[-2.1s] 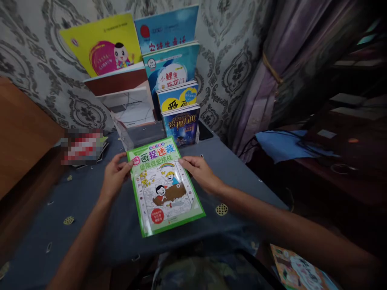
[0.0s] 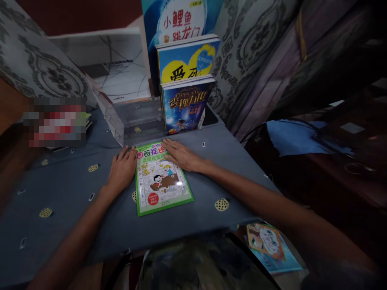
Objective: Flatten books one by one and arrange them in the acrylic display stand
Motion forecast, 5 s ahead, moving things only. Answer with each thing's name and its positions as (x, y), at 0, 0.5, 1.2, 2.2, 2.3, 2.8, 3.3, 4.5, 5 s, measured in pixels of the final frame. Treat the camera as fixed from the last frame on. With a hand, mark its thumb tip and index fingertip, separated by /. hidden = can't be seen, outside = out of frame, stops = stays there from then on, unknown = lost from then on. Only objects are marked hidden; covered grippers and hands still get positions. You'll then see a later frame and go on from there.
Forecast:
green picture book: (161, 176) (161, 176) (161, 176) (161, 176) (161, 176) (161, 176) (161, 176) (133, 187) (134, 185)
left hand: (136, 158)/(138, 151) (167, 163)/(172, 155) (179, 201)/(192, 198) (137, 223)/(151, 214) (129, 225)/(144, 215) (131, 195)/(141, 185) (141, 160)/(142, 158) (158, 179)/(159, 174) (156, 178)/(157, 176)
right hand: (163, 156)/(159, 145) (168, 149)/(160, 142) (166, 152)/(160, 144) (165, 158)/(160, 147) (165, 158)/(160, 148) (164, 159)/(160, 148) (165, 158)/(162, 147) (166, 160)/(156, 161) (166, 160)/(157, 162)

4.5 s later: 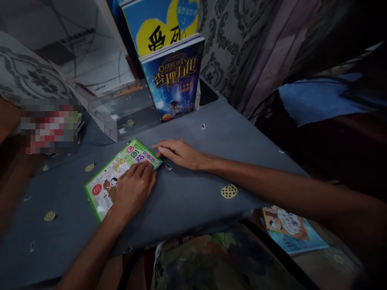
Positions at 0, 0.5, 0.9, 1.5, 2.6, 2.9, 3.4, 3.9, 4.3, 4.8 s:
green picture book: (123, 182) (123, 180) (123, 181) (125, 185) (124, 170) stops
left hand: (154, 171)/(155, 165) (151, 170)/(154, 168) (153, 172)/(154, 166) (114, 176)/(111, 170) (140, 200)/(146, 184) (143, 201)/(146, 188) (141, 202)/(149, 189) (139, 202)/(148, 189) stops
right hand: (158, 148)/(149, 152) (157, 148)/(149, 153) (157, 165)/(161, 169) (153, 166)/(154, 163) (146, 148)/(139, 142) (147, 166)/(140, 163) (142, 181)/(128, 173) (143, 181)/(128, 176) (143, 187)/(138, 193) (152, 211)/(153, 208)

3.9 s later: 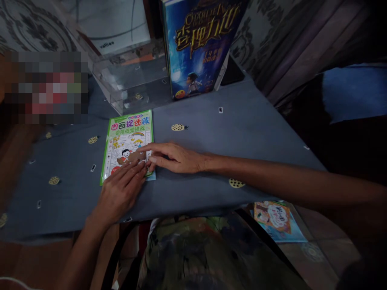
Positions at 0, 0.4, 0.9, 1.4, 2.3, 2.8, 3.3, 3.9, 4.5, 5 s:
green picture book: (129, 146) (129, 146) (129, 146) (129, 146) (129, 146) (129, 146) (129, 146) (133, 152) (131, 152) (133, 156)
left hand: (142, 179)/(153, 167) (143, 180)/(152, 169) (140, 181)/(151, 168) (148, 162)/(156, 152) (152, 124)/(156, 117) (155, 150)/(157, 131) (136, 167)/(134, 144) (127, 148)/(120, 135) (115, 142)/(116, 133) (110, 138)/(113, 138)
right hand: (149, 158)/(133, 152) (149, 165)/(142, 170) (155, 189)/(155, 187) (156, 193)/(162, 189) stops

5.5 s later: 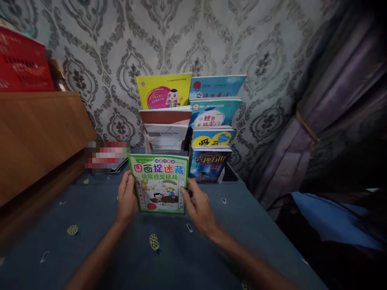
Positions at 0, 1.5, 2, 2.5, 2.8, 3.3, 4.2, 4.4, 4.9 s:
green picture book: (160, 184) (163, 186) (161, 180) (163, 166) (163, 160) (163, 125) (167, 119) (164, 118) (164, 127)
left hand: (134, 175)/(139, 173) (153, 187)/(145, 184) (153, 182)/(146, 183) (154, 168)/(149, 166) (152, 161)/(148, 159) (151, 130)/(144, 126) (155, 125)/(148, 121) (154, 124)/(148, 122) (152, 133)/(149, 132)
right hand: (182, 189)/(177, 186) (187, 195)/(179, 187) (186, 190)/(178, 184) (186, 171)/(180, 168) (187, 164)/(180, 159) (190, 132)/(186, 133) (191, 121)/(188, 121) (192, 116)/(188, 113) (193, 116)/(185, 110)

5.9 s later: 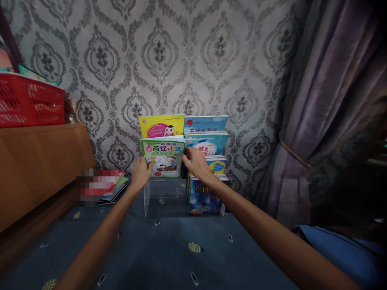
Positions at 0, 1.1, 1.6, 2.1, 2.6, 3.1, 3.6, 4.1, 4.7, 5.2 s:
red book with white panel: (100, 184) (100, 184) (100, 184) (100, 184) (100, 184) (100, 184) (100, 184) (102, 184) (101, 196) (107, 212)
left hand: (150, 163)/(148, 162) (148, 158)/(151, 151) (149, 156)/(151, 150) (148, 154)/(150, 146) (148, 156)/(148, 147) (146, 159)/(145, 150) (122, 191)/(122, 182) (113, 197)/(111, 188) (110, 202)/(114, 201) (128, 220)/(124, 223)
right hand: (183, 155)/(180, 155) (180, 155)/(180, 152) (182, 155)/(179, 152) (182, 155)/(178, 154) (182, 156)/(179, 155) (183, 156)/(179, 155) (180, 189)/(173, 177) (173, 253)/(163, 243) (173, 256)/(163, 248) (173, 256)/(163, 250)

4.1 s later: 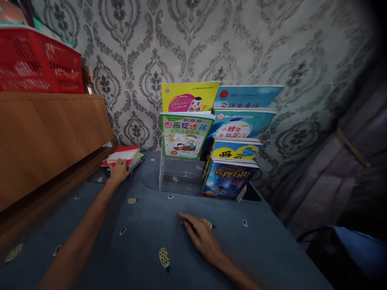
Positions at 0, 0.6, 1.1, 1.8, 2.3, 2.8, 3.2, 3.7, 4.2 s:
red book with white panel: (120, 157) (120, 167) (126, 182) (129, 187) (134, 204) (134, 209) (136, 230) (170, 251) (189, 248)
left hand: (130, 169)/(128, 162) (128, 173)/(131, 173) (144, 191)/(140, 193) (127, 181)/(123, 174) (130, 201)/(129, 195) (133, 189)/(132, 182) (138, 201)/(139, 192) (165, 216)/(166, 204) (177, 212)/(183, 205)

